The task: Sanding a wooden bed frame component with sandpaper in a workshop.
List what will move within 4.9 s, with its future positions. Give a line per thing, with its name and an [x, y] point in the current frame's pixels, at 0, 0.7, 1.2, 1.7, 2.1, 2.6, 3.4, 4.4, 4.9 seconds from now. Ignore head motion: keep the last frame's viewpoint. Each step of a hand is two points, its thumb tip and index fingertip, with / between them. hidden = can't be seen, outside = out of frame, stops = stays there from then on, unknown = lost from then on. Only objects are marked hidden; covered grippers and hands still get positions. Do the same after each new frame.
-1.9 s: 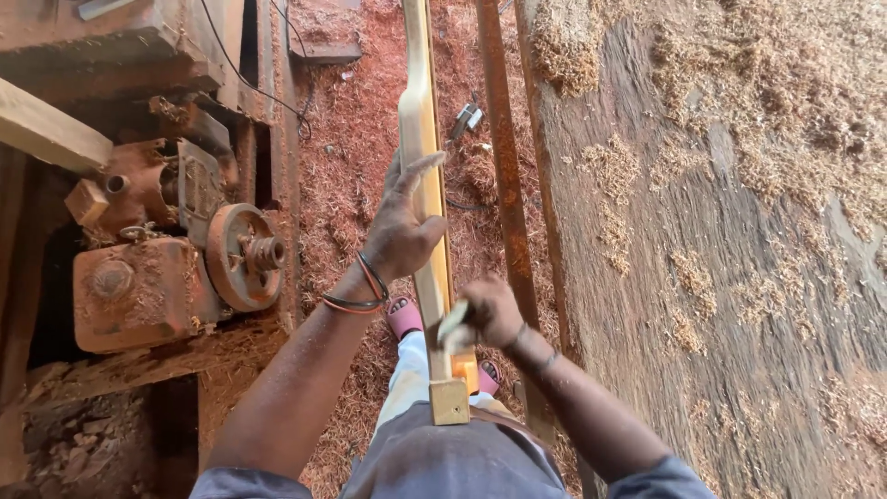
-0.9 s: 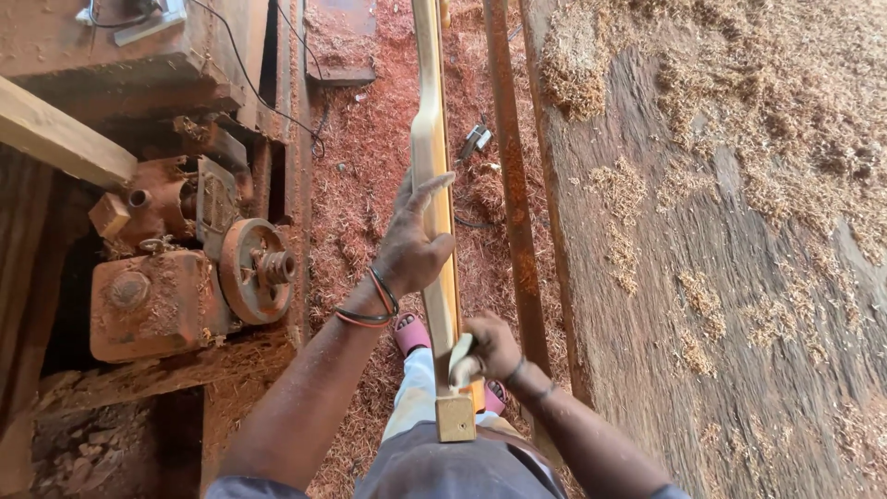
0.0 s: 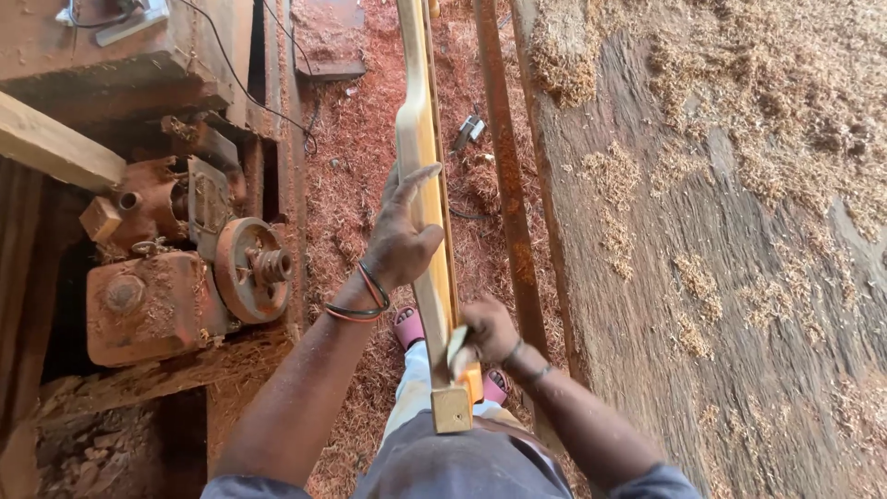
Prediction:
flat olive sandpaper piece: [457, 345] [459, 347] [458, 348] [456, 331] [458, 332] [459, 333] [458, 361] [462, 327] [464, 334]
right hand: [453, 371]/[474, 335] [451, 349]/[473, 330] [449, 378]/[480, 343] [448, 350]/[478, 334] [447, 355]/[477, 334] [445, 350]/[482, 326] [454, 359]/[469, 337] [454, 338]/[475, 322] [449, 348]/[482, 332]

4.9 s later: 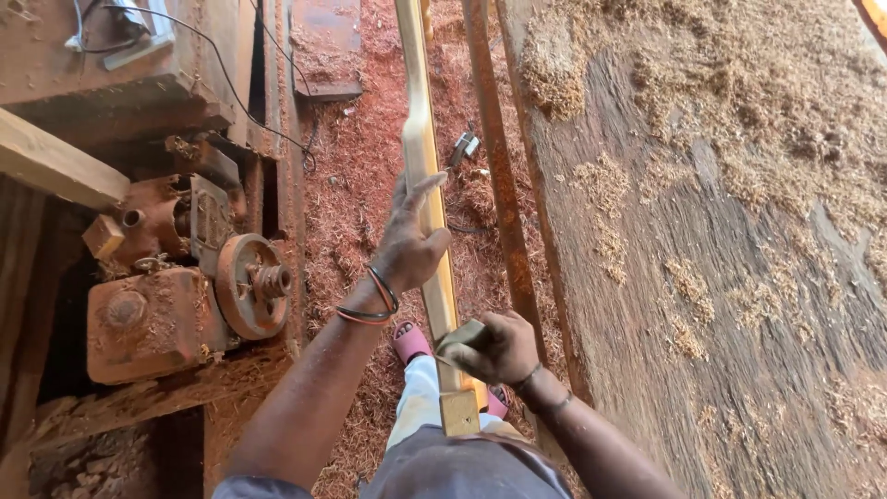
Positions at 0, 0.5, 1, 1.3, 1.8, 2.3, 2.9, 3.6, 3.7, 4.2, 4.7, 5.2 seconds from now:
flat olive sandpaper piece: [462, 338] [460, 330] [456, 320] [455, 339] [461, 337] [458, 317] [458, 290] [457, 337] [449, 307] [443, 314] [445, 327] [456, 352]
right hand: [447, 352]/[479, 336] [439, 346]/[473, 342] [439, 334]/[478, 333] [436, 350]/[454, 347] [446, 343]/[464, 335] [448, 330]/[464, 326] [448, 300]/[467, 290] [455, 326]/[459, 326] [439, 311]/[466, 295] [431, 325]/[453, 306] [450, 313]/[455, 319] [447, 361]/[468, 336]

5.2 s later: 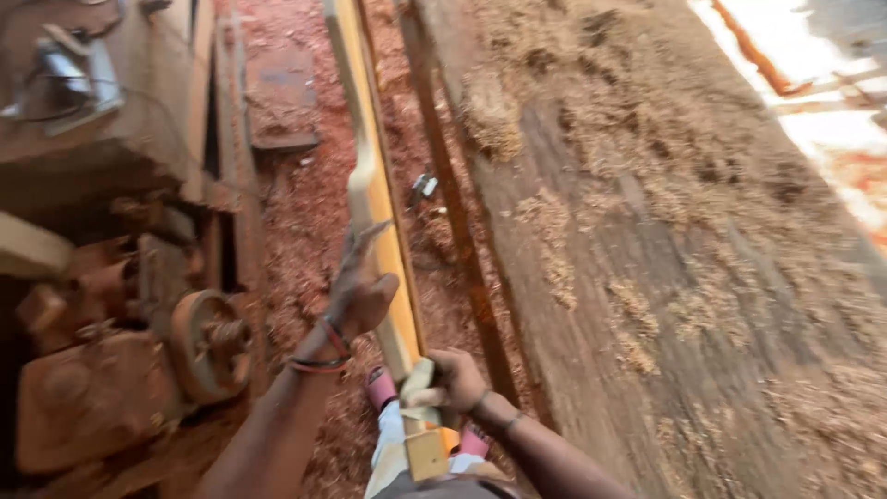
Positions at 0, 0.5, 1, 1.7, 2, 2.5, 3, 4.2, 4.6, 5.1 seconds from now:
flat olive sandpaper piece: [417, 385] [421, 381] [419, 367] [405, 316] [411, 331] [409, 322] [413, 331] [420, 349] [412, 341] [424, 397]
right hand: [409, 396]/[427, 367] [409, 395]/[417, 365] [405, 380]/[414, 352] [394, 333]/[410, 312] [396, 340]/[413, 322] [400, 340]/[412, 316] [406, 344]/[422, 319] [413, 372]/[447, 341] [399, 362]/[443, 337] [425, 418]/[443, 385]

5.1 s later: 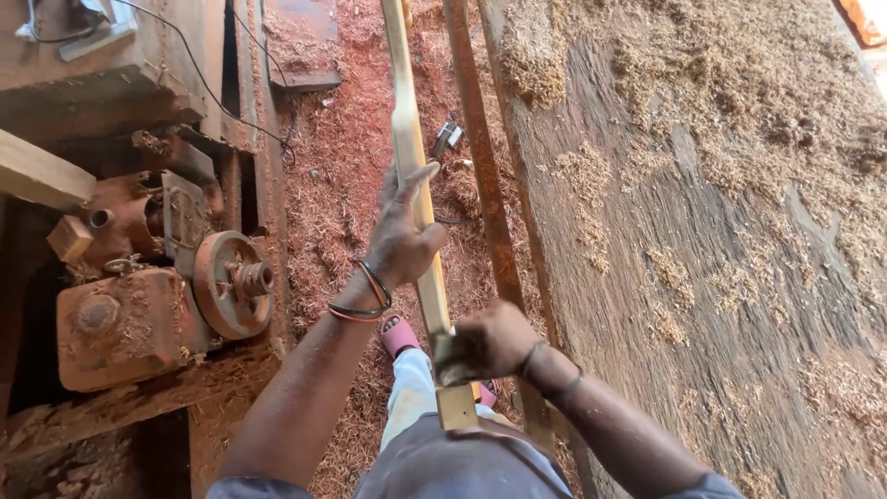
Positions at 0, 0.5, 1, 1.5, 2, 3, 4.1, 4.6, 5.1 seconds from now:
flat olive sandpaper piece: [453, 353] [458, 338] [446, 309] [453, 348] [454, 317] [457, 341] [446, 314] [444, 293] [450, 291]
right hand: [453, 374]/[473, 344] [446, 350]/[475, 333] [436, 318]/[475, 306] [444, 359]/[470, 338] [439, 324]/[477, 317] [448, 361]/[474, 336] [434, 329]/[470, 309] [433, 309]/[478, 293] [438, 308]/[474, 294]

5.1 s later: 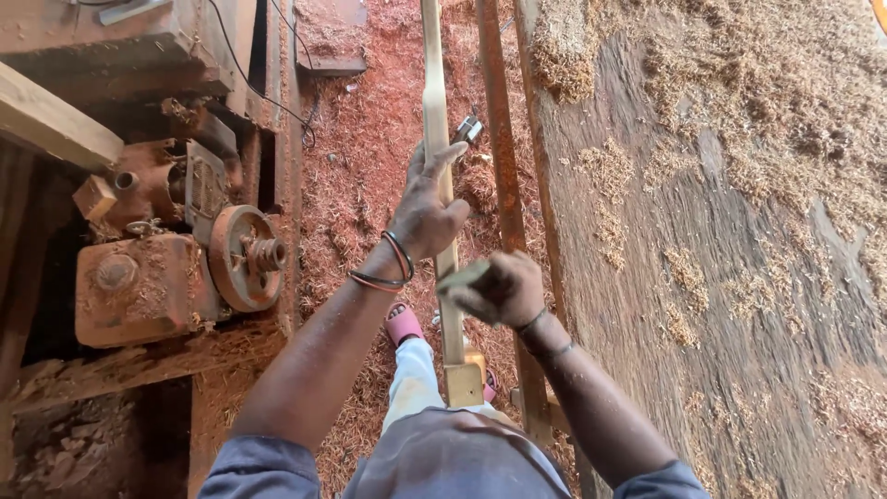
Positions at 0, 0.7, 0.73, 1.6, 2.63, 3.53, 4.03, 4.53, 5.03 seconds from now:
flat olive sandpaper piece: [467, 279] [461, 283] [460, 278] [475, 264] [438, 261] [474, 275] [473, 276] [478, 258] [470, 270]
wooden bed frame panel: [437, 159] [441, 160] [440, 162] [453, 164] hidden [460, 166] stops
left hand: [454, 206]/[460, 145] [458, 207]/[466, 146] [458, 206]/[466, 145] [466, 189]/[466, 123] unknown
right hand: [453, 294]/[490, 284] [453, 299]/[493, 284] [450, 296]/[492, 281] [457, 272]/[501, 272] [416, 280]/[458, 272] [454, 292]/[488, 281] [455, 300]/[480, 287] [459, 274]/[488, 266] [444, 263]/[465, 259]

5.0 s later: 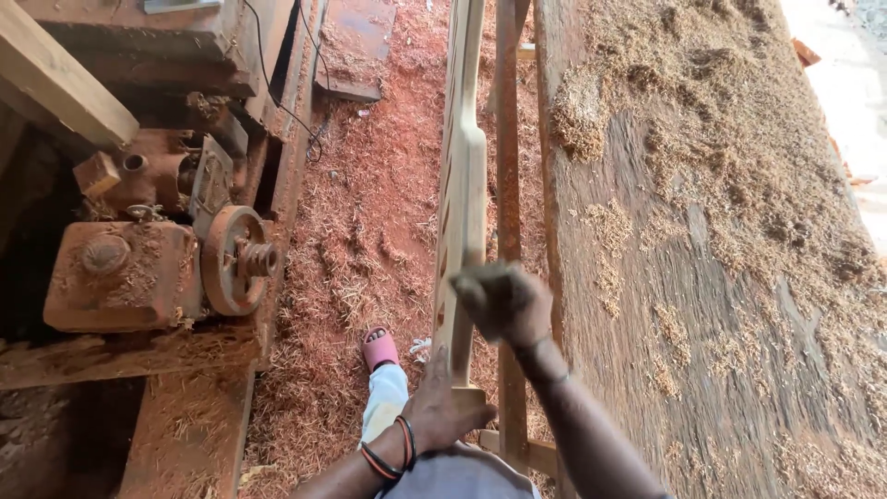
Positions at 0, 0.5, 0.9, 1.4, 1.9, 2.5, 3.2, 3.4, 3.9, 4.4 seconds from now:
flat olive sandpaper piece: [481, 291] [483, 298] [488, 278] [493, 291] [494, 279] [491, 239] [472, 313] [479, 289] [480, 270] [474, 278]
left hand: [496, 415]/[435, 345] [492, 412]/[434, 342] [491, 412]/[434, 343] [490, 413]/[434, 344] [490, 411]/[434, 344] [490, 410]/[435, 344] [492, 412]/[464, 367] [492, 414]/[449, 356] [493, 412]/[440, 348] [500, 408]/[442, 351]
right hand: [457, 281]/[476, 280] [469, 270]/[486, 267] [472, 250]/[491, 244] [478, 261]/[496, 258] [474, 244]/[490, 243] [467, 221]/[486, 221] [457, 303]/[479, 293] [456, 286]/[476, 277] [453, 259]/[468, 253] [450, 288]/[480, 281]

